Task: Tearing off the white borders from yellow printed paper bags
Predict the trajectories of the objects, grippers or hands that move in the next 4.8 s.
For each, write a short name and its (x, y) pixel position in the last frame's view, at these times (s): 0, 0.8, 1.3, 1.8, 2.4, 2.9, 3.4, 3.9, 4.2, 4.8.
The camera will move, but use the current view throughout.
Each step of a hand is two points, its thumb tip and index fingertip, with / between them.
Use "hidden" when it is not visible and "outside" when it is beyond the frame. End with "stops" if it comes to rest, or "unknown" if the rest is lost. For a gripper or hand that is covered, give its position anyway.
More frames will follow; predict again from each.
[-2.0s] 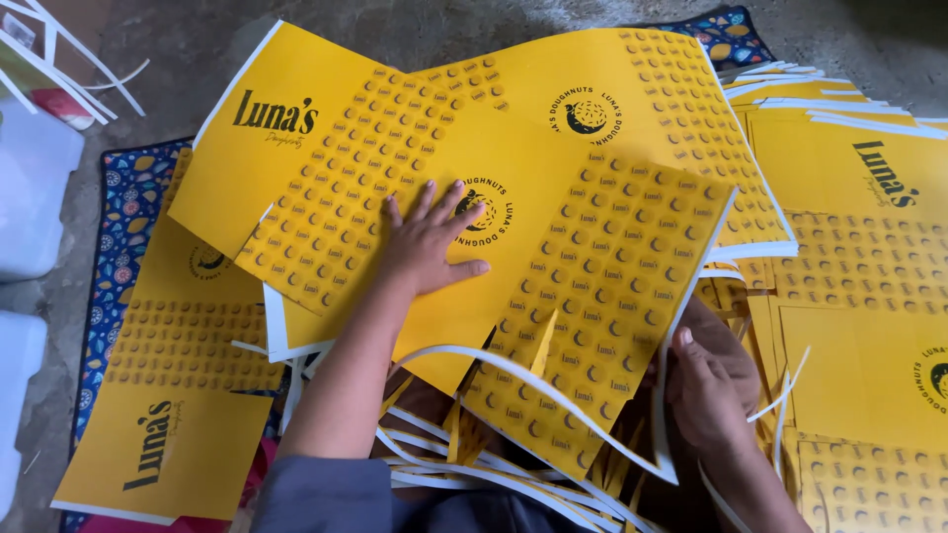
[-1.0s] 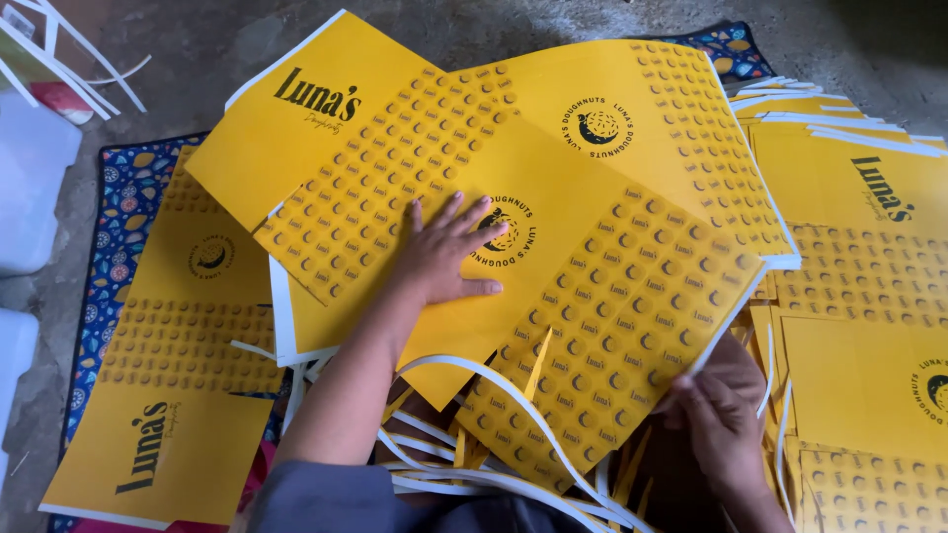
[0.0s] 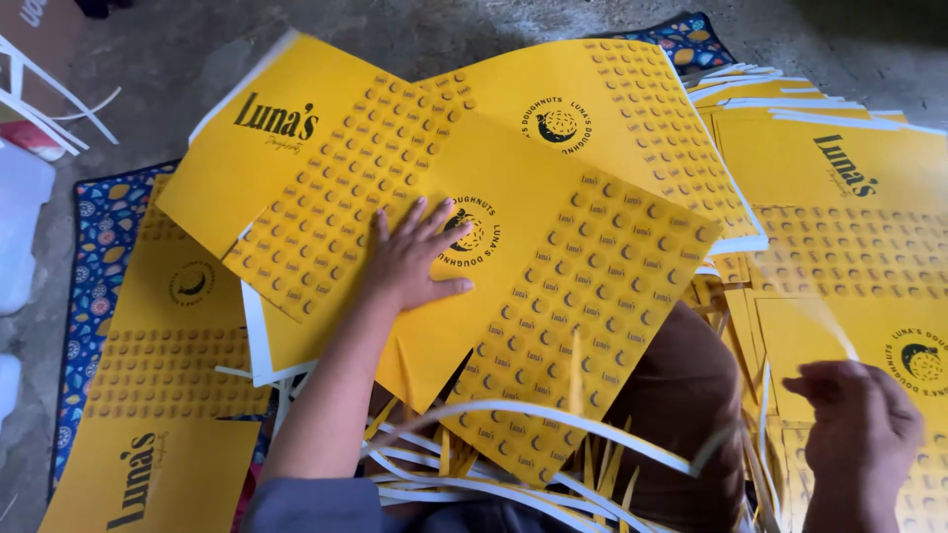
yellow printed paper bag sheet: (427, 249) (389, 234) (390, 254) (749, 225) (887, 305) (801, 249) stops
yellow printed paper bag sheet: (511, 92) (511, 92) (511, 92) (511, 92) (511, 92) (511, 92) (511, 92) (511, 92) (511, 92) (473, 183)
white paper border strip: (659, 452) (593, 471) (593, 471) hidden hidden hidden hidden hidden hidden hidden
left hand: (473, 281)/(470, 220) (468, 250)/(446, 199) (481, 277)/(460, 223) (540, 308)/(534, 251) (561, 318)/(555, 259) (491, 336)/(481, 278) (396, 353)/(395, 311) (394, 350)/(377, 317) (385, 355)/(385, 320) (370, 381)/(348, 339)
right hand: (838, 374)/(816, 375) (643, 400)/(673, 348) (622, 378)/(619, 364) (947, 486)/(947, 480) (856, 525)/(857, 527) outside (650, 362)/(664, 332) (461, 317)/(453, 277) (473, 336)/(452, 282) (486, 329)/(460, 289)

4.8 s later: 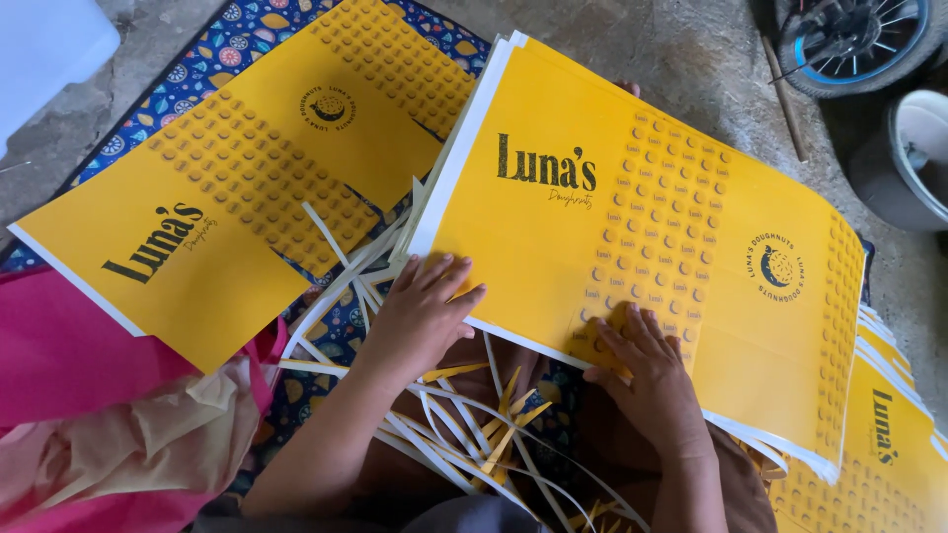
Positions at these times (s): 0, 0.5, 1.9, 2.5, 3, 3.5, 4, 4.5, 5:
yellow printed paper bag sheet: (674, 244) (673, 243) (704, 276) (714, 284) (726, 279) (750, 291) (774, 301) (786, 319) (800, 333)
white paper border strip: hidden hidden (566, 434) (556, 413) (558, 401) (549, 387) (520, 353) (498, 322) (512, 343)
left hand: (468, 337)/(481, 289) (485, 331)/(485, 265) (534, 385)/(512, 386) (463, 318)/(472, 333) (547, 369)/(534, 389) (553, 382)/(527, 381) (508, 341)/(500, 354) (499, 337)/(503, 358) (510, 360)/(515, 386)
right hand: (592, 371)/(596, 321) (603, 354)/(599, 339) (676, 359)/(683, 328) (638, 310)/(654, 272) (641, 291)/(664, 264) (648, 274)/(674, 253) (674, 310)/(688, 278) (667, 306)/(689, 283) (671, 304)/(691, 287)

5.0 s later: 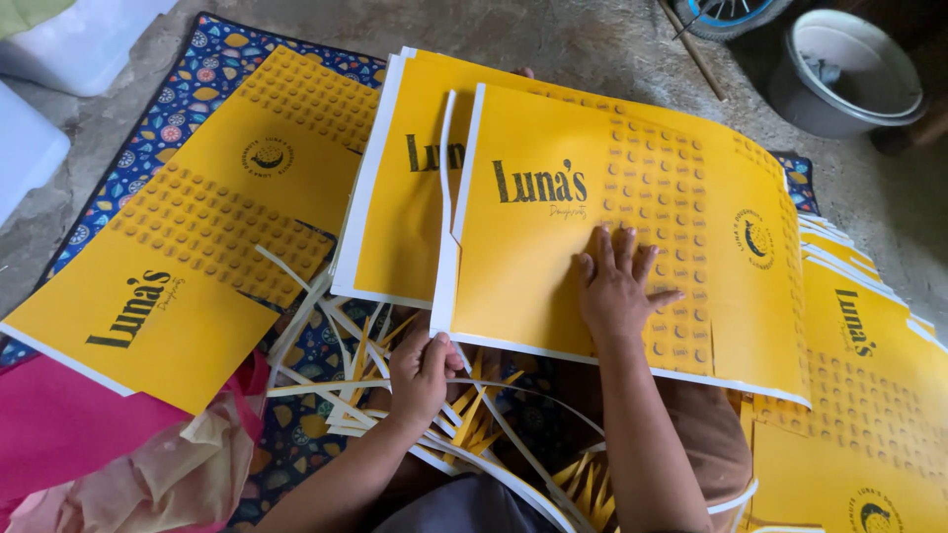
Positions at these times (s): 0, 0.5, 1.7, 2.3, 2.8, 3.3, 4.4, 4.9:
yellow printed paper bag sheet: (652, 237) (653, 238) (641, 229) (636, 246) (643, 243) (651, 246) (608, 284) (575, 277)
white paper border strip: (441, 318) (436, 314) (431, 317) (417, 335) (555, 349) (586, 360) (599, 419) (628, 433)
left hand: (442, 334)/(453, 357) (442, 329)/(449, 351) (436, 324)/(444, 344) (425, 336)/(432, 353) (547, 286)/(547, 274) (615, 250)/(607, 208) (551, 265)/(552, 224) (507, 251)/(511, 212)
right hand: (584, 251)/(603, 233) (563, 255)/(599, 230) (490, 260)/(502, 219) (494, 245)/(507, 211) (596, 358)/(566, 366) (618, 359)/(602, 369) (616, 418)/(596, 429) (666, 445)/(623, 442)

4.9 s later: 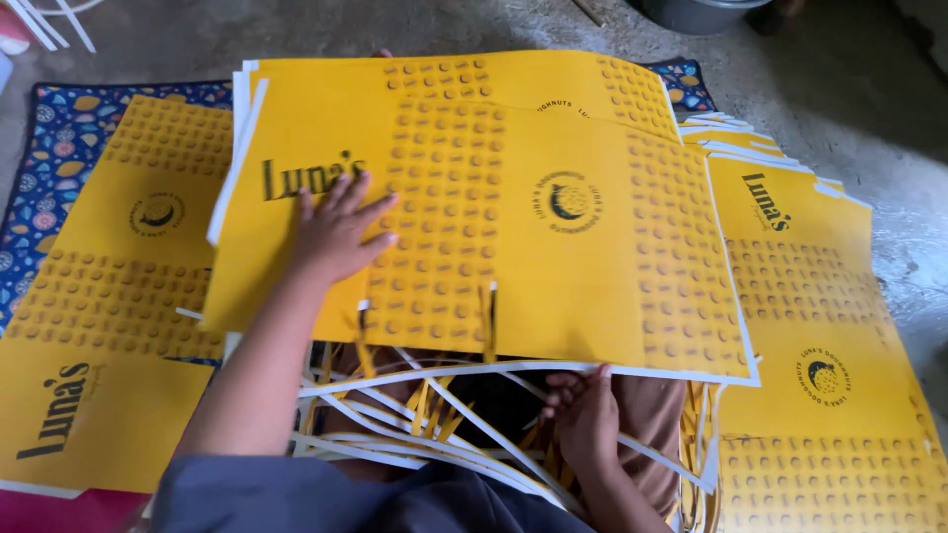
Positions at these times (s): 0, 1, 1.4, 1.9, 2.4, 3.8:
yellow printed paper bag sheet: (474, 237) (406, 229) (369, 225) (337, 239) (347, 236) (353, 214)
white paper border strip: (570, 367) (559, 392) (525, 390) (487, 420) (500, 451) (473, 431)
left hand: (395, 232)/(392, 192) (555, 233)/(546, 185) (488, 236)/(489, 188) (456, 212)/(439, 173) (461, 224)/(450, 174) (447, 238)/(452, 192)
right hand: (606, 367)/(569, 377) (557, 378)/(543, 396) (602, 385)/(555, 391) (536, 402)/(524, 402) (547, 426)/(546, 452) (521, 336)/(515, 358)

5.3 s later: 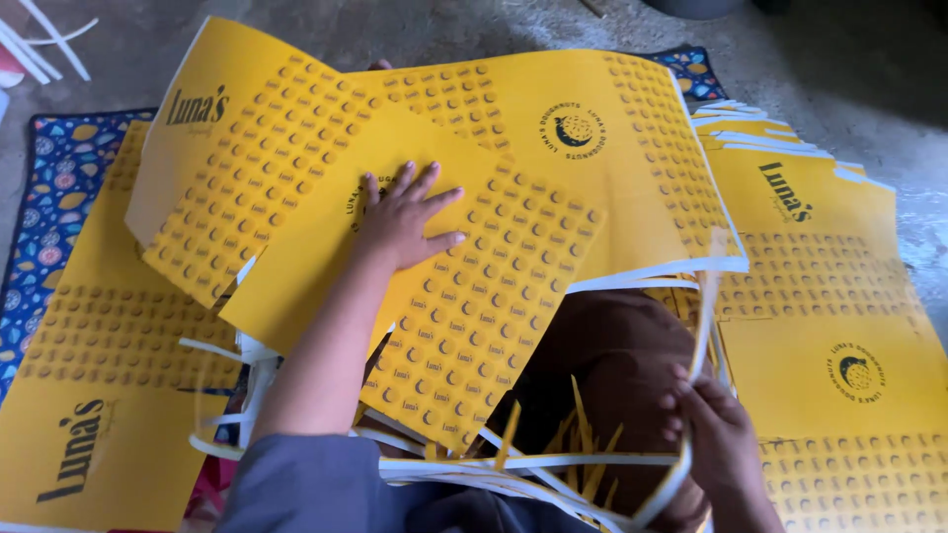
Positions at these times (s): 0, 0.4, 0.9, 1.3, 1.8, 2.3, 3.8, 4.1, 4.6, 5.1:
yellow printed paper bag sheet: (355, 222) (362, 243) (399, 268) (847, 277) (915, 356) (793, 289) stops
yellow printed paper bag sheet: (511, 126) (511, 126) (511, 126) (511, 126) (511, 126) (511, 126) (482, 168) (472, 192) (509, 171) (504, 180)
white paper border strip: (659, 496) (712, 507) hidden hidden hidden hidden hidden hidden hidden hidden
white paper border strip: hidden hidden hidden hidden hidden hidden (352, 343) (313, 354) (469, 360) (466, 367)
left hand: (463, 234)/(461, 188) (503, 210)/(477, 169) (561, 240)/(548, 198) (669, 293)/(688, 248) (615, 293)/(627, 256) (530, 313)/(531, 266) (363, 413)/(285, 391) (355, 378)/(346, 379) (439, 378)/(430, 334) (333, 344)/(322, 352)
right hand: (674, 385)/(669, 370) (730, 405)/(764, 374) (650, 347)/(653, 334) (906, 465)/(907, 475) (833, 512)/(834, 527) (908, 531)/outside (549, 287)/(529, 295) (576, 269)/(558, 274) (654, 221)/(623, 213) (518, 258)/(500, 224)

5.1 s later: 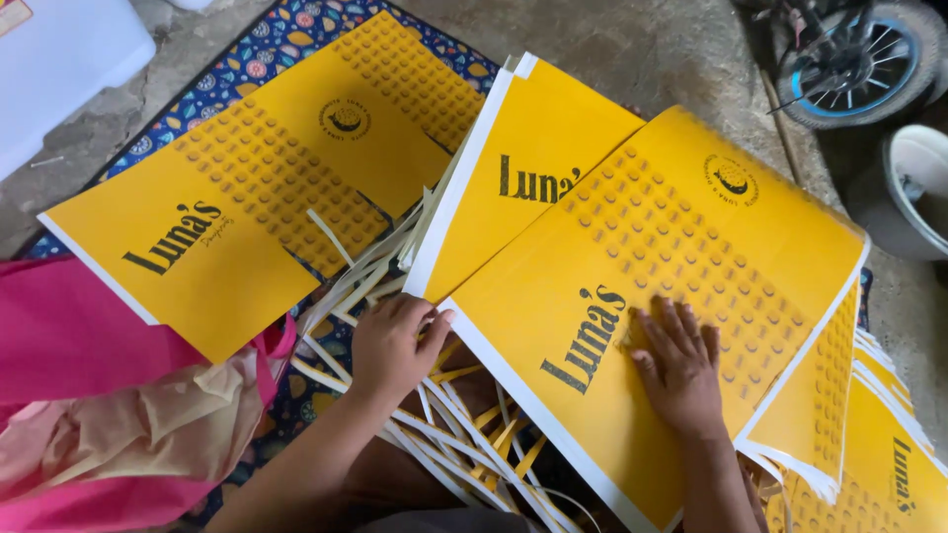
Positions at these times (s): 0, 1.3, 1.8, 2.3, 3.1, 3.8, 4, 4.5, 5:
yellow printed paper bag sheet: (674, 281) (681, 305) (686, 296) (694, 302) (709, 308) (722, 335) (724, 334) (744, 341) (742, 342)
white paper border strip: (541, 415) (534, 420) (544, 417) (550, 419) (550, 431) (492, 362) (493, 357) (498, 360) (571, 399)
left hand: (453, 318)/(436, 316) (468, 347)/(469, 374) (524, 393)/(517, 402) (535, 413)/(524, 420) (558, 440)/(524, 451) (496, 371)/(482, 393) (492, 371)/(482, 397) (491, 349)/(478, 347) (630, 337)/(625, 281)
right hand: (636, 352)/(641, 313) (604, 337)/(627, 295) (606, 323)/(632, 286) (610, 312)/(637, 280) (626, 296)/(644, 272) (643, 359)/(654, 329) (647, 346)/(656, 320) (672, 376)/(660, 370) (613, 410)/(587, 413)

